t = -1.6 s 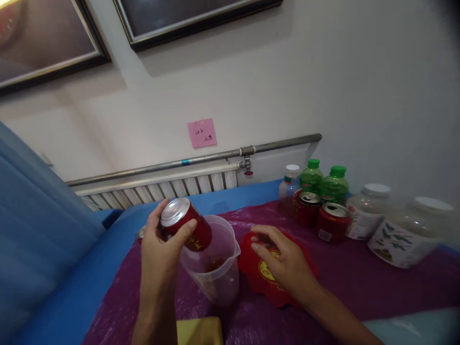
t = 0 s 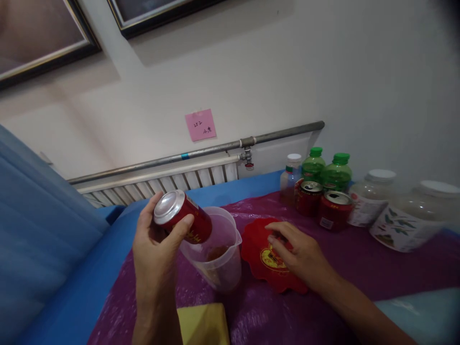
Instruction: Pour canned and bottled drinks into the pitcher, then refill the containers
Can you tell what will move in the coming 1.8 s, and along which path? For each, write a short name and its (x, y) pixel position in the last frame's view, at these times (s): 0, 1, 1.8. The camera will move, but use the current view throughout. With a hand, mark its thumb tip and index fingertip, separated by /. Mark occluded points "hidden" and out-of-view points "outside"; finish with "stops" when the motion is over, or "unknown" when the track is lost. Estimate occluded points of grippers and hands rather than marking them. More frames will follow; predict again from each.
left hand: (188, 212)/(159, 192) (187, 212)/(156, 192) (174, 211)/(144, 191)

